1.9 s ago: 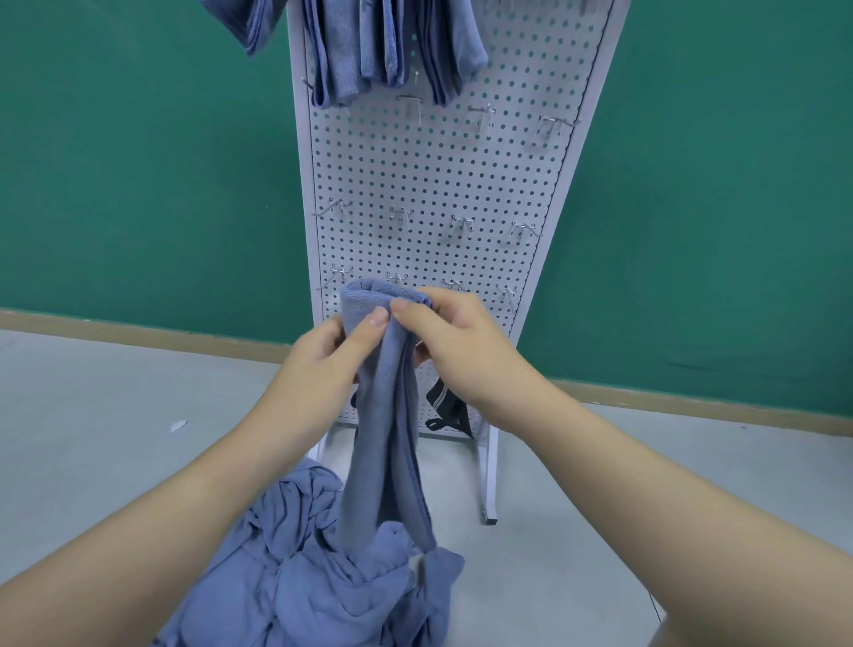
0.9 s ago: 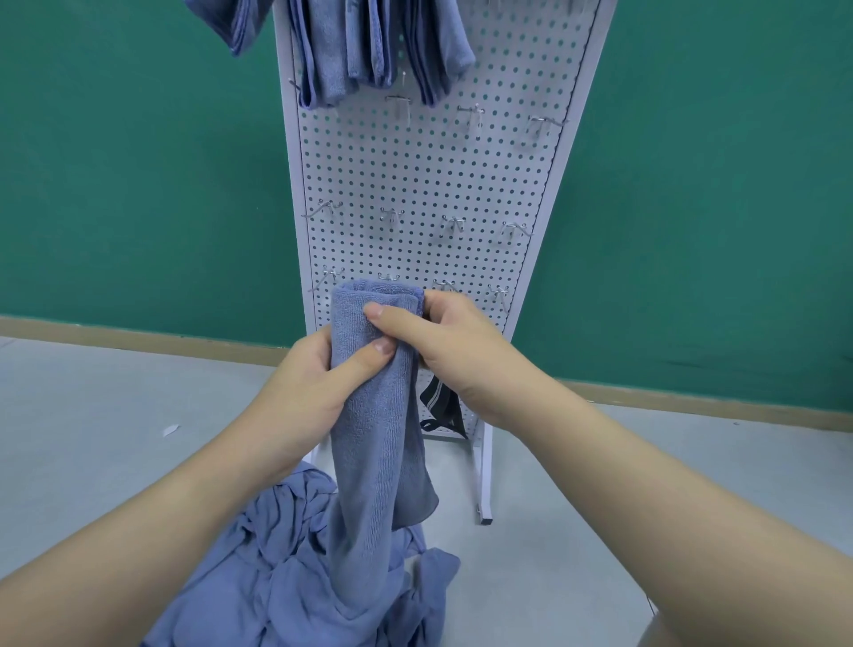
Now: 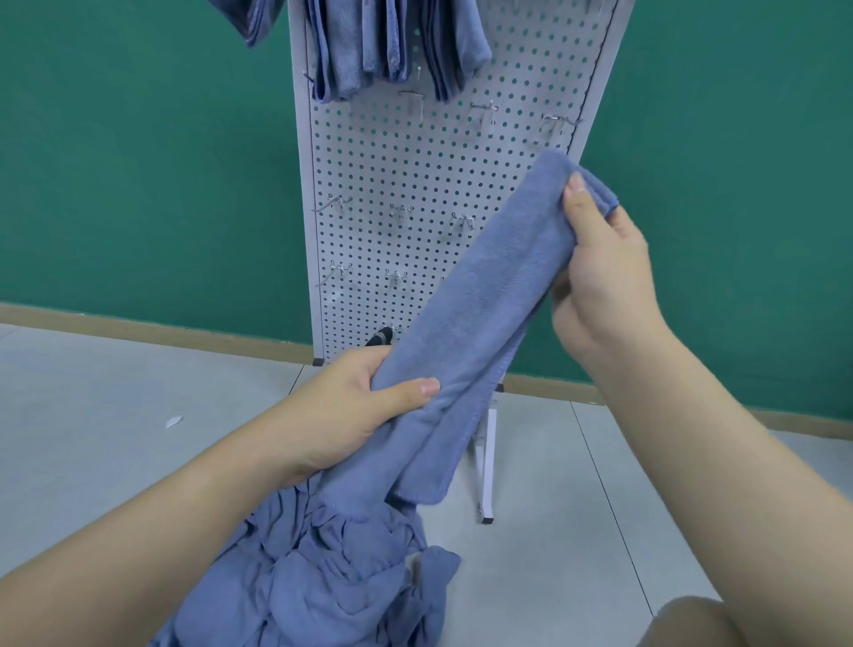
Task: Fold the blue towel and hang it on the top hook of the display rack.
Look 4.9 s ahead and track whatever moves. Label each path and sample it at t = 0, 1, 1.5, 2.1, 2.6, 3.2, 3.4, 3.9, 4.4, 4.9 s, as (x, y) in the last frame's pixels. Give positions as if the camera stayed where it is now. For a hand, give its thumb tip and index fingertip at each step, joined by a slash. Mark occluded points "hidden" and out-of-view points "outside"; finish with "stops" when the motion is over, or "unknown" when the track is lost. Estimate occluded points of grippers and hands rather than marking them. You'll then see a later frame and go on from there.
blue towel: (467, 327) (451, 336) (418, 382) (351, 392) (314, 410) (392, 357) (388, 364) (434, 209) outside outside
left hand: (434, 384)/(433, 394) (430, 358)/(421, 324) (432, 374)/(431, 364) (374, 336)/(397, 328) (371, 331)/(376, 332) (382, 344)/(371, 319) (393, 367)/(381, 328) (406, 187)/(436, 168) outside outside
right hand: (561, 189)/(552, 187) (498, 221)/(485, 227) (502, 245)/(487, 250) (395, 356)/(378, 277) (373, 371)/(337, 303) (408, 325)/(400, 304) (400, 335)/(408, 326) (456, 179)/(452, 162) outside outside

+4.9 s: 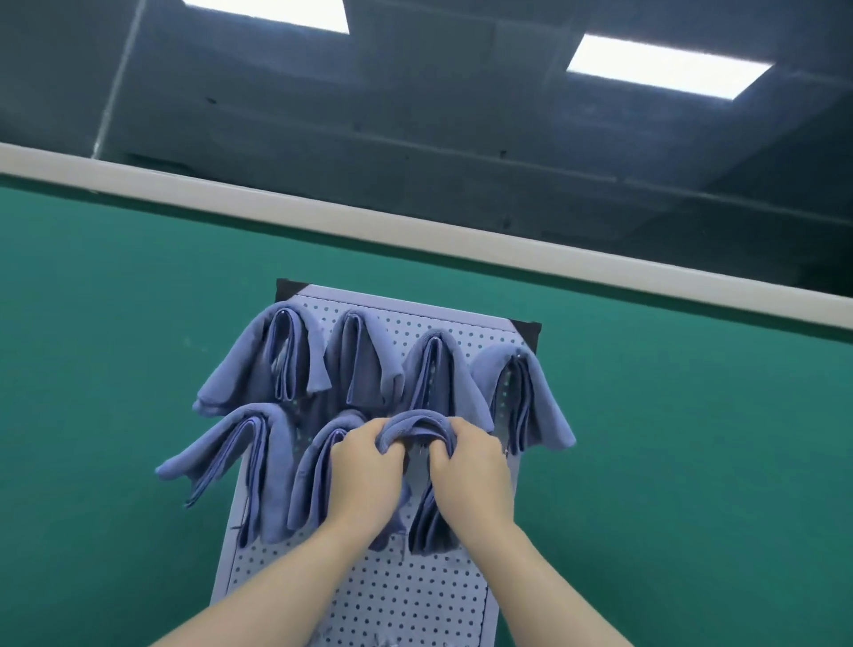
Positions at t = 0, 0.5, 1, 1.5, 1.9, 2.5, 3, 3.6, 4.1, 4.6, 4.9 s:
blue towel: (417, 447) (417, 482) (428, 495) stops
left hand: (388, 446)/(402, 451) (399, 533)/(413, 531) (375, 623)/(379, 589) outside outside outside outside outside outside outside outside
right hand: (442, 436)/(431, 445) (429, 483)/(437, 508) (412, 593)/outside outside outside outside outside outside outside outside outside

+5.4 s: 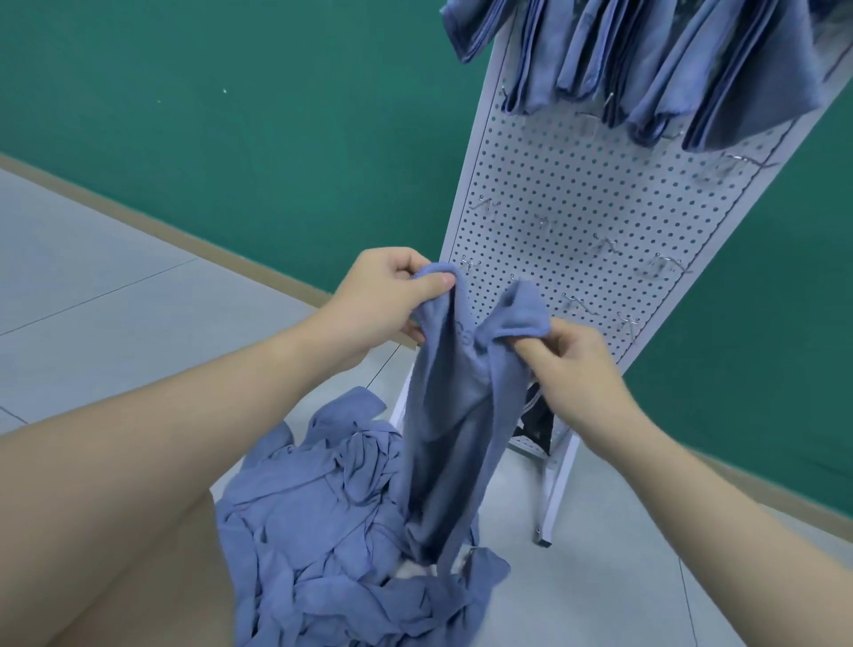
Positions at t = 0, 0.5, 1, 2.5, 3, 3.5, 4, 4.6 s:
blue towel with printed lettering: (464, 400) (463, 407) (475, 405) (476, 393) (459, 380) (451, 387) (467, 375) (459, 369)
left hand: (446, 281)/(438, 291) (504, 307)/(509, 328) (516, 349)/(519, 355) (483, 291)/(466, 317) (431, 265)/(412, 287) (396, 258)/(371, 284) (398, 251)/(392, 292) (387, 245)/(389, 262)
right hand: (513, 335)/(495, 347) (502, 328)/(501, 349) (526, 302)/(506, 321) (532, 322)/(523, 340) (568, 322)/(557, 332) (584, 334)/(613, 368) (612, 344)/(590, 345) (616, 328)/(597, 314)

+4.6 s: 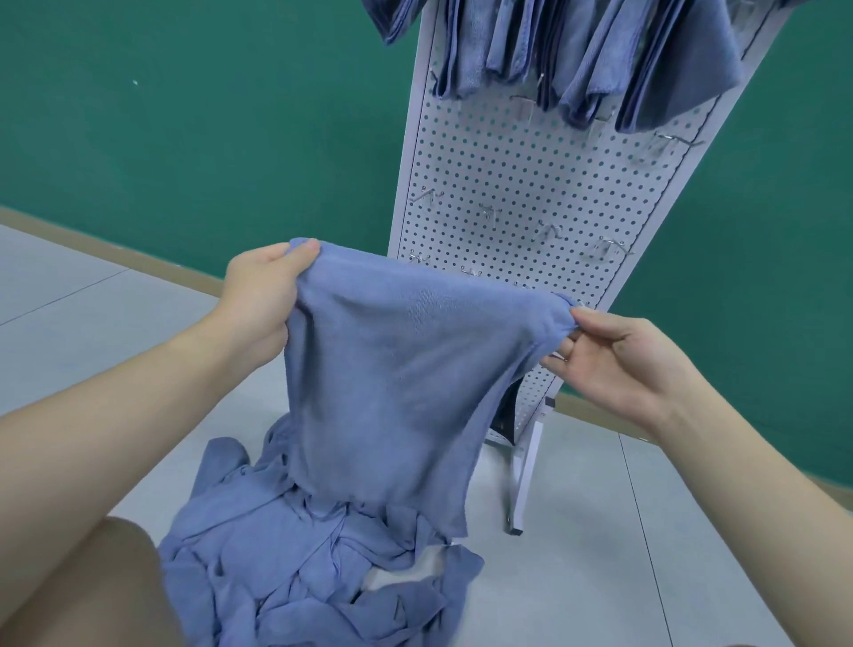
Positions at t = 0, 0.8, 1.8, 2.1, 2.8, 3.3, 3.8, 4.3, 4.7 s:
blue towel with printed lettering: (407, 374) (427, 412) (451, 416) (444, 407) (465, 417) (469, 348) (462, 371) (447, 370) (453, 380)
left hand: (318, 246)/(324, 264) (358, 306)/(365, 299) (371, 282)/(381, 278) (362, 257)/(338, 297) (398, 291)/(411, 295) (369, 247)/(380, 252) (349, 226)/(340, 261) (336, 224)/(342, 253) (354, 266)/(360, 259)
right hand: (563, 317)/(541, 305) (540, 321)/(522, 332) (591, 319)/(587, 359) (593, 305)/(564, 342) (613, 312)/(606, 325) (640, 289)/(633, 296) (624, 281)/(628, 322) (595, 293)/(580, 301) (587, 300)/(574, 312)

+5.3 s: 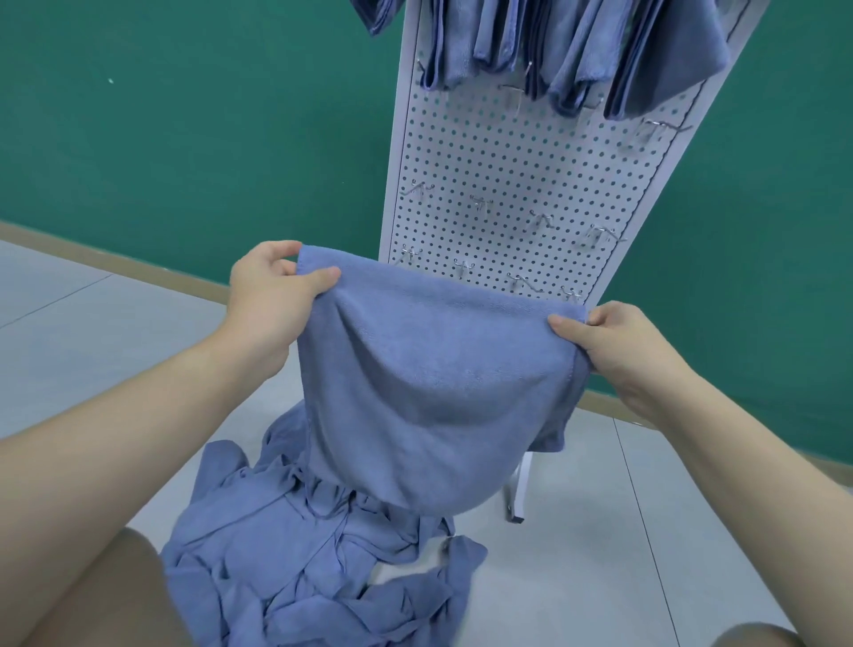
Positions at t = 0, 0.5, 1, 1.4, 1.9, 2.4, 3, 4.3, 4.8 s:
blue towel with printed lettering: (433, 380) (409, 401) (407, 430) (436, 440) (464, 425) (487, 438) (489, 458) (476, 387) (423, 400)
left hand: (335, 265)/(305, 242) (332, 307)/(323, 308) (443, 323)/(444, 325) (449, 345)/(452, 374) (443, 351)/(498, 362) (480, 345)/(494, 309) (460, 404)/(501, 369) (471, 309)/(447, 311) (448, 314)/(414, 324)
right hand: (546, 317)/(580, 334) (512, 356)/(511, 377) (456, 327)/(461, 369) (466, 342)/(464, 367) (505, 316)/(494, 351) (502, 302)/(497, 336) (495, 320)/(478, 354) (534, 298)/(559, 335) (461, 323)/(470, 365)

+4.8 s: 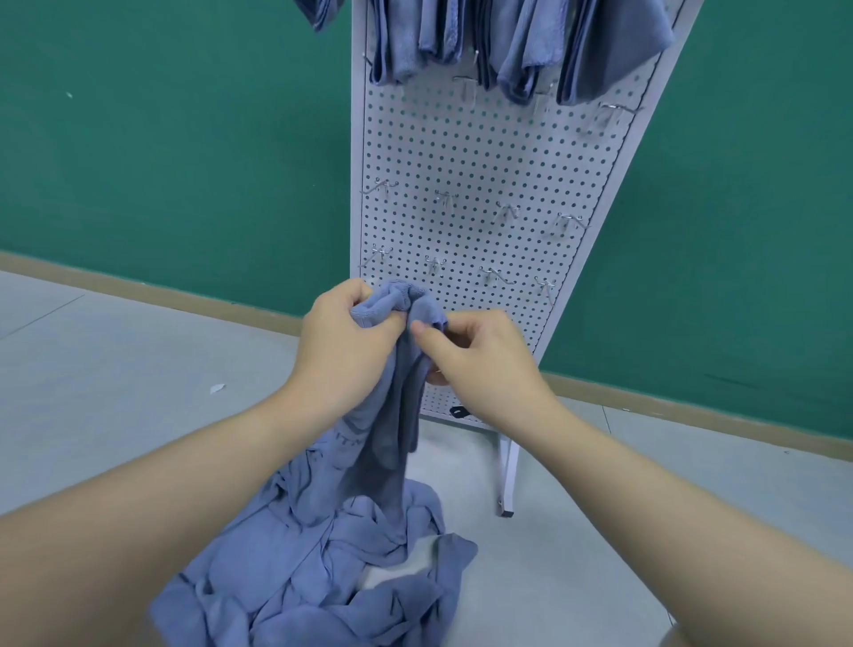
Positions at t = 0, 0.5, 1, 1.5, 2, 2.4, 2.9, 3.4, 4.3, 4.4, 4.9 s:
blue towel with printed lettering: (382, 400) (417, 396) (405, 407) (418, 389) (432, 374) (438, 401) (473, 314) (494, 323) (450, 348) (444, 331) (406, 327)
left hand: (404, 312)/(369, 324) (415, 311)/(417, 310) (413, 307)/(421, 316) (411, 314)/(443, 297) (459, 325)/(442, 292) (469, 366)/(470, 338) (483, 372)/(479, 346) (471, 421)/(461, 403) (469, 363)/(458, 352) (453, 344)/(441, 345) (425, 316)/(414, 285)
right hand: (416, 320)/(431, 362) (435, 309)/(446, 349) (437, 308)/(445, 349) (448, 283)/(454, 333) (464, 265)/(450, 294) (448, 272)/(436, 287) (524, 190)/(509, 208) (611, 186)/(593, 187) (467, 241)/(460, 262) (501, 223)/(491, 246) (521, 254)/(519, 253)

